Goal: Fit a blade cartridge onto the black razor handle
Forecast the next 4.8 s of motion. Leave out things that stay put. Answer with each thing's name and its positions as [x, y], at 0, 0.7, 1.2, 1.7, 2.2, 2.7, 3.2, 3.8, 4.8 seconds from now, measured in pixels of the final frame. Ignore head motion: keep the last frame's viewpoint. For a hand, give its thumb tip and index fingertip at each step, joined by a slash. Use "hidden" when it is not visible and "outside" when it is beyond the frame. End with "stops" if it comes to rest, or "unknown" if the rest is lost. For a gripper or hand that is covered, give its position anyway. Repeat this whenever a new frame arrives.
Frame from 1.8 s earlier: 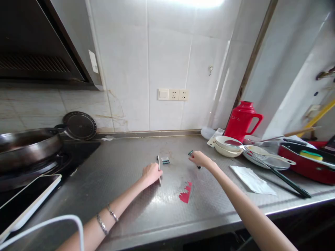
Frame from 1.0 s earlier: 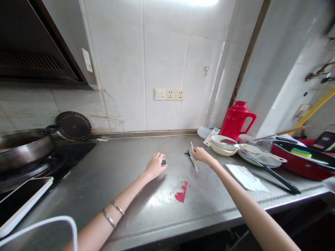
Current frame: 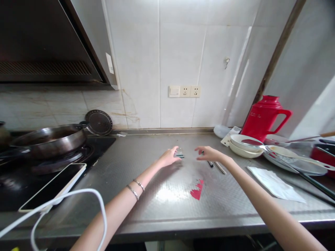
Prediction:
clear pack of blade cartridges: [180, 154] [193, 156] [221, 159] stops
left hand: [181, 160]/[179, 148] [190, 162]/[186, 146] [160, 151]/[161, 151] [150, 149]/[149, 153] [151, 157]/[150, 161] stops
right hand: [198, 159]/[195, 152] [198, 162]/[194, 153] [228, 163]/[221, 155] [224, 160]/[220, 153] [178, 154]/[182, 159] [175, 158]/[177, 162] [175, 159]/[177, 162] [175, 158]/[177, 162] [206, 158]/[209, 162]

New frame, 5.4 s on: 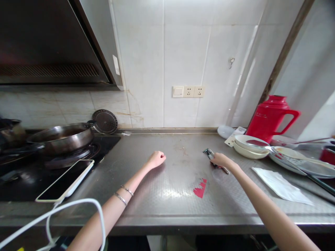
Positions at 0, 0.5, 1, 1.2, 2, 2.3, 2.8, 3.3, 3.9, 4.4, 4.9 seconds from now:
black razor handle: [210, 158] [199, 154] [172, 153] [169, 154] [161, 161] [161, 161] [163, 158] stops
white toothbrush: [224, 168] [224, 168] [224, 168] [224, 168] [224, 168] [214, 161] [216, 161] [194, 159] [173, 161] stops
left hand: [164, 157]/[162, 162] [174, 153]/[171, 159] [175, 151]/[171, 158] [172, 155]/[169, 159] [163, 158]/[160, 160] [164, 160]/[159, 161] [166, 156]/[162, 158] [167, 156]/[163, 159] [167, 158]/[164, 160] [165, 154]/[161, 161] [163, 148]/[162, 154]
right hand: [213, 161]/[214, 164] [200, 158]/[202, 160] [176, 159]/[176, 158] [172, 162]/[172, 161] [212, 159]/[215, 159] [216, 161]/[217, 162] [218, 162]/[219, 163] [194, 158]/[195, 162] [173, 160]/[173, 161] [201, 156]/[197, 151] [231, 162]/[224, 153]

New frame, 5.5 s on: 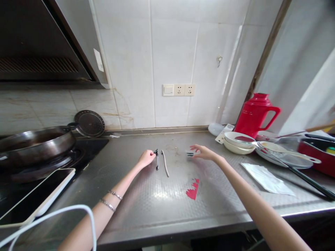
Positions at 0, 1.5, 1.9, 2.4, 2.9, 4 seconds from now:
black razor handle: [158, 160] [158, 160] [158, 160] [157, 158] [149, 155] [151, 150]
clear pack of blade cartridges: [191, 153] [170, 157] stops
left hand: [155, 155]/[154, 159] [143, 156]/[142, 159] [144, 155]/[144, 159] [159, 156]/[157, 159] [150, 148]/[153, 151] [154, 144]/[155, 151]
right hand: [194, 157]/[190, 148] [185, 151]/[188, 157] [186, 151]/[188, 157] [186, 151]/[188, 157] [186, 151]/[188, 157] [163, 141]/[162, 144]

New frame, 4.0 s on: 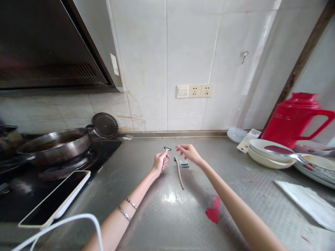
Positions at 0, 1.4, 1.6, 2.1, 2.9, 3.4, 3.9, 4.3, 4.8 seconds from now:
white toothbrush: [179, 173] [179, 173] [179, 173] [183, 163] [183, 151] [187, 149] stops
left hand: [167, 150]/[169, 158] [166, 151]/[168, 155] [167, 151]/[168, 154] [171, 153]/[168, 153] [174, 158]/[173, 156] [173, 155]/[171, 153] stops
right hand: [178, 147]/[176, 151] [174, 152]/[175, 153] [175, 166]/[179, 169] [185, 164]/[185, 167] [194, 152]/[184, 148] stops

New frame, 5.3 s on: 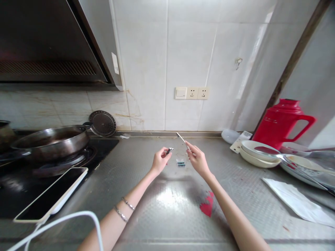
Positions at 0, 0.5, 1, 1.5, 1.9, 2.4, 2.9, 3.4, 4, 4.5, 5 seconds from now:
black razor handle: [167, 153] [165, 153] [168, 151] [168, 151] [168, 151] [170, 151] [166, 157] [168, 160] [170, 165] [168, 162] [168, 155]
white toothbrush: [186, 144] [181, 148] [179, 152] [178, 160] [176, 161] [176, 159] [185, 145] [185, 151] [182, 152] [185, 154] [180, 168]
teal blade cartridge: hidden [169, 146] [171, 146] [171, 144] [170, 144] [171, 143] [168, 148] [164, 152] stops
left hand: [172, 153]/[171, 154] [171, 151]/[169, 152] [169, 150]/[172, 153] [172, 152]/[172, 152] [173, 153]/[173, 151] [174, 153]/[173, 151] [171, 151]/[171, 151] [176, 153]/[169, 160] [182, 162]/[172, 164] [181, 160]/[170, 163] [176, 153]/[171, 162]
right hand: [189, 151]/[185, 142] [183, 153]/[181, 146] [178, 158]/[179, 150] [175, 162]/[178, 154] [175, 163]/[179, 155] [171, 164]/[177, 155] [187, 146]/[183, 146] [185, 146]/[189, 158] [183, 148]/[187, 159] [186, 148]/[190, 159] [178, 158]/[175, 162]

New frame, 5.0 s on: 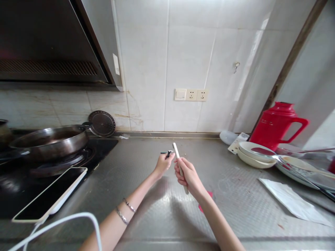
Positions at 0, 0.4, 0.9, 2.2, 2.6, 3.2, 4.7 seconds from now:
white toothbrush: [180, 167] [176, 172] [169, 177] [175, 155] [176, 155] [181, 155] [185, 150]
right hand: [178, 158]/[175, 162] [174, 166]/[171, 172] [170, 165]/[168, 173] [175, 154]/[179, 160] [176, 155]/[180, 161] [179, 153]/[183, 159] [181, 145]/[179, 149]

